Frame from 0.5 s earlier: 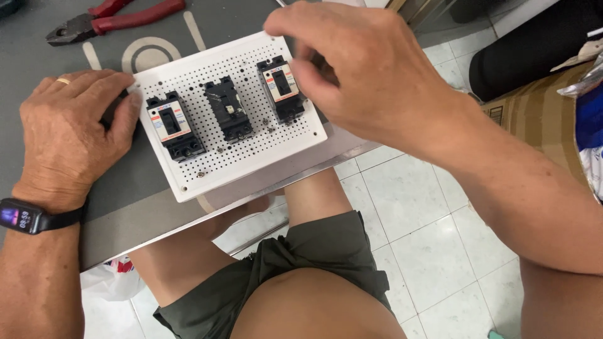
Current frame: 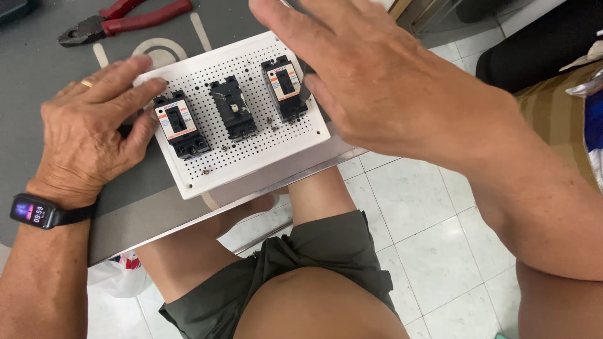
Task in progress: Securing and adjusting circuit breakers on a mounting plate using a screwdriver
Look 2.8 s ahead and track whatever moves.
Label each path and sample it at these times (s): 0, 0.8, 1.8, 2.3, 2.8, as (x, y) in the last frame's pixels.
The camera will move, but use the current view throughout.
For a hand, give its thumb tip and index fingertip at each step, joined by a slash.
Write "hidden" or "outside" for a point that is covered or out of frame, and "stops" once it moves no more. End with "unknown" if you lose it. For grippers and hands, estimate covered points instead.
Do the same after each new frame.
right hand: (306, 67)/(257, 8) (306, 63)/(289, 51) (317, 62)/(279, 40) (305, 58)/(286, 41) (315, 59)/(263, 35)

